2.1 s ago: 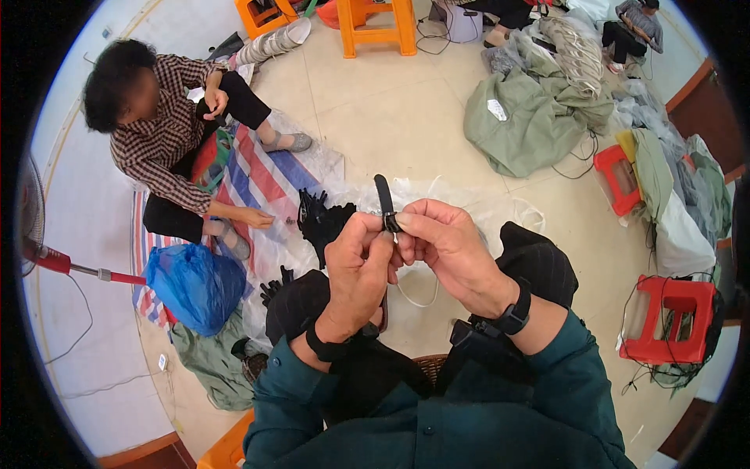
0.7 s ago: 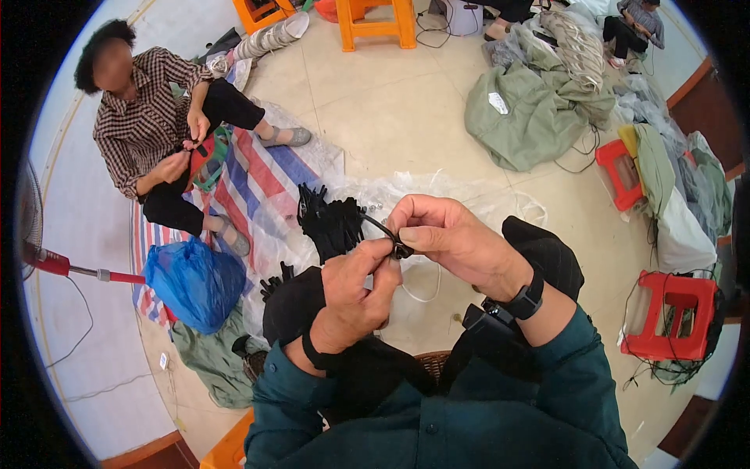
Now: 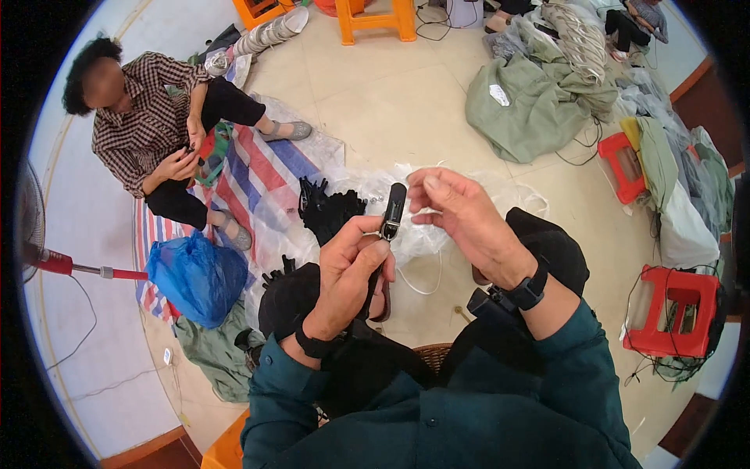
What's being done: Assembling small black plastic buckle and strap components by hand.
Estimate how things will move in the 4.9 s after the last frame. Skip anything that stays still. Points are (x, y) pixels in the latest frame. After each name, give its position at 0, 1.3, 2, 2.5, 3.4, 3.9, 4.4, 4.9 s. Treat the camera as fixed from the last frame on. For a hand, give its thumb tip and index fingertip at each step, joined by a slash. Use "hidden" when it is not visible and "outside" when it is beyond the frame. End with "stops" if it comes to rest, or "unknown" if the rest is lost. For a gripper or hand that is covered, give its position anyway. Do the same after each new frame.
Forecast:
black strap with buckle attached: (393, 215) (319, 246) hidden hidden hidden hidden hidden hidden
black strap: hidden hidden hidden hidden hidden (283, 274) (243, 245) (343, 241)
left hand: (382, 243)/(390, 229) (319, 244)/(319, 244) (329, 254)/(331, 251) (313, 307)/(314, 303) (308, 272)/(306, 270) (276, 263)/(280, 265) (235, 247)/(247, 237) (336, 257)/(337, 233)
right hand: (429, 179)/(416, 185) (418, 232)/(411, 215) (417, 237)/(411, 224) (403, 242)/(402, 235) (412, 244)/(414, 239) (404, 250)/(402, 245) (404, 237)/(398, 236) (401, 224)/(398, 225)

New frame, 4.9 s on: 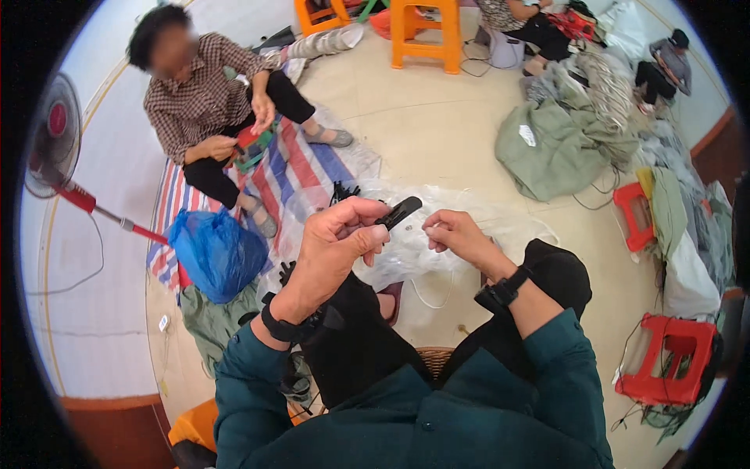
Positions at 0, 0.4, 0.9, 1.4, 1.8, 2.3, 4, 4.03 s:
black strap: (389, 219) (395, 200) (335, 186) (342, 178) (346, 178) (410, 208) (429, 231) (431, 232)
small metal buckle: (411, 227) (411, 227) (411, 227) (408, 231) (404, 185) (434, 194) (459, 201) (459, 201)
left hand: (382, 230)/(385, 213) (396, 185)/(405, 177) (316, 190)/(322, 179) (327, 180)/(337, 167) (343, 179)/(343, 165) (411, 198)/(413, 186) (433, 224)/(442, 214) (434, 224)/(443, 215)
right hand: (429, 229)/(426, 230) (444, 220)/(444, 222) (419, 232)/(420, 230) (410, 236)/(411, 231) (406, 183)/(403, 183) (440, 189)/(435, 189) (465, 209)/(458, 195) (466, 209)/(458, 195)

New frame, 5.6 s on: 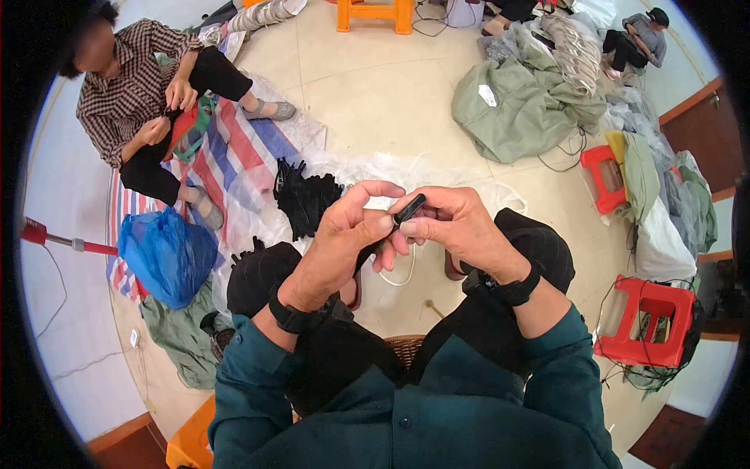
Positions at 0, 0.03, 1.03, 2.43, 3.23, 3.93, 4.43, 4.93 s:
black strap: (396, 219) (396, 220) (404, 219) (385, 203) (393, 203) (400, 213) (404, 218) (405, 219)
small metal buckle: (397, 223) (397, 223) (398, 224) (385, 205) (393, 208) (393, 213) (408, 217) (400, 219)
left hand: (392, 215)/(402, 198) (392, 215)/(401, 197) (392, 227)/(399, 234) (369, 201)/(383, 210) (373, 201)/(393, 192) (379, 209)/(391, 221) (369, 209)/(387, 223) (379, 213)/(390, 226)
right hand: (407, 230)/(395, 218) (408, 229)/(395, 218) (411, 229)/(404, 214) (394, 219)/(381, 198) (403, 217)/(396, 194) (400, 221)/(397, 198) (409, 229)/(404, 209) (408, 232)/(398, 205)

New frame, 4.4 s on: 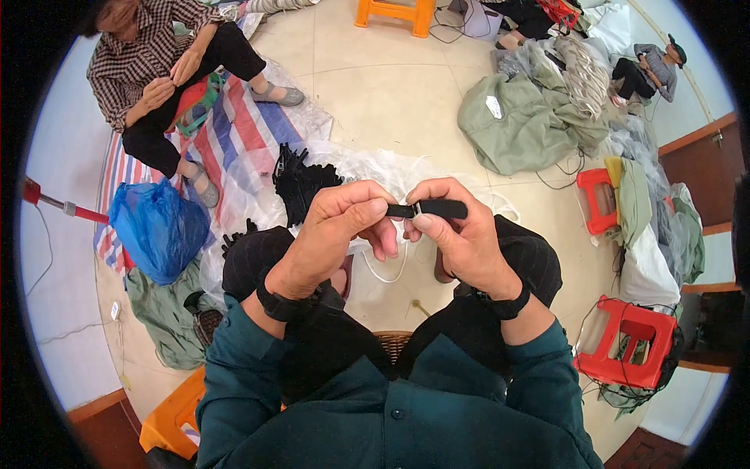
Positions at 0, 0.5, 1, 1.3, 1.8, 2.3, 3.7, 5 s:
black strap: (412, 210) (413, 211) (404, 223) (407, 208) (405, 215) (407, 213) (411, 221) (404, 222)
small metal buckle: (416, 210) (408, 211) (397, 223) (398, 209) (399, 215) (403, 214) (413, 221) (402, 222)
left hand: (381, 198)/(395, 214) (388, 203)/(397, 217) (388, 223)/(385, 236) (386, 207)/(388, 226) (380, 204)/(384, 223) (379, 198)/(384, 220) (374, 202)/(384, 223) (381, 213)/(386, 226)
right hand: (416, 221)/(412, 202) (415, 224)/(408, 197) (402, 236)/(398, 212) (407, 221)/(401, 198) (402, 229)/(403, 200) (405, 229)/(403, 201) (415, 232)/(413, 207) (406, 234)/(404, 210)

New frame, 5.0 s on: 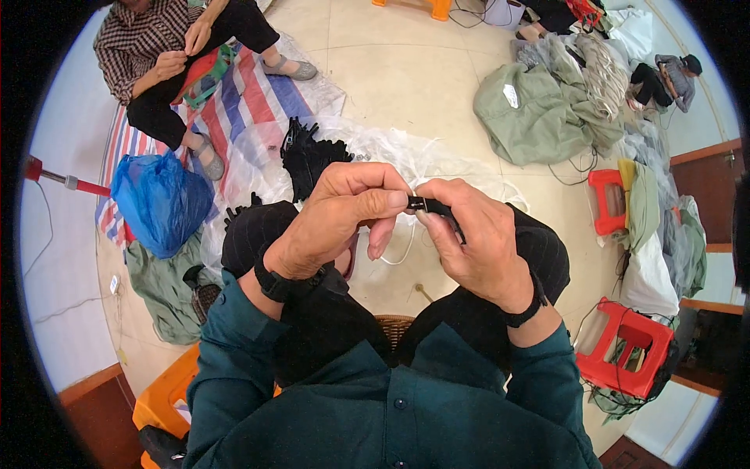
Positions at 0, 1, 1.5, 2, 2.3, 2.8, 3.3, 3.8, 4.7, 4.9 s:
small metal buckle: (422, 204) (431, 204) (436, 198) (436, 208) (437, 214) (430, 217) (420, 216) (431, 207) (431, 220) (430, 221)
left hand: (401, 193)/(405, 207) (398, 193)/(401, 209) (396, 194)/(397, 214) (398, 205)/(394, 220) (396, 206)/(397, 224) (393, 203)/(396, 219) (401, 209)/(401, 223) (400, 203)/(407, 223) (382, 189)/(391, 221) (382, 191)/(388, 224)
right hand: (424, 217)/(426, 191) (429, 214)/(431, 190) (432, 207)/(425, 189) (432, 217)/(432, 194) (430, 225)/(433, 200) (428, 225)/(430, 202) (416, 223)/(418, 199) (423, 220)/(430, 195) (422, 225)/(433, 205) (421, 228)/(432, 206)

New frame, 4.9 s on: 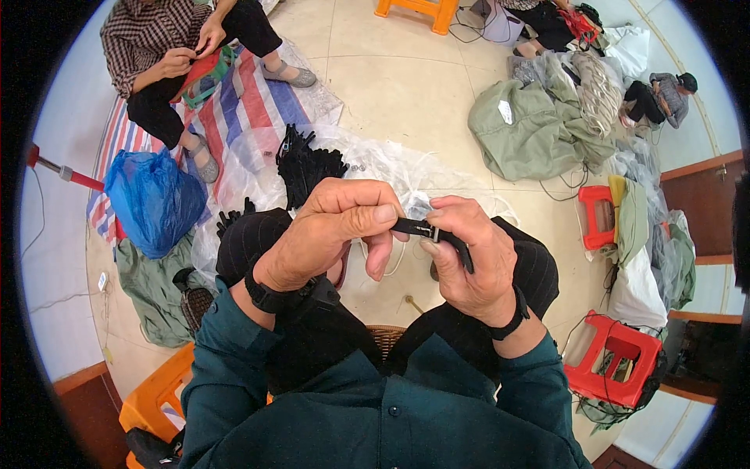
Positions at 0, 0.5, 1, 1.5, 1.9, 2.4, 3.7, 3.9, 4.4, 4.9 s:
black strap: (427, 230) (429, 224) (417, 250) (415, 371) (411, 435) outside outside outside outside outside
small metal buckle: (434, 233) (437, 227) (430, 250) (423, 366) (402, 428) (404, 463) outside outside outside outside
left hand: (390, 203)/(393, 234) (387, 206)/(386, 222) (344, 232)/(349, 239) (313, 373)/(331, 368) (336, 446)/(358, 435) outside outside outside outside outside
right hand: (424, 240)/(438, 218) (426, 238)/(437, 214) (415, 253)/(436, 232) (411, 345)/(435, 388) (392, 404)/(397, 459) (390, 449)/outside outside outside (365, 460)/outside outside

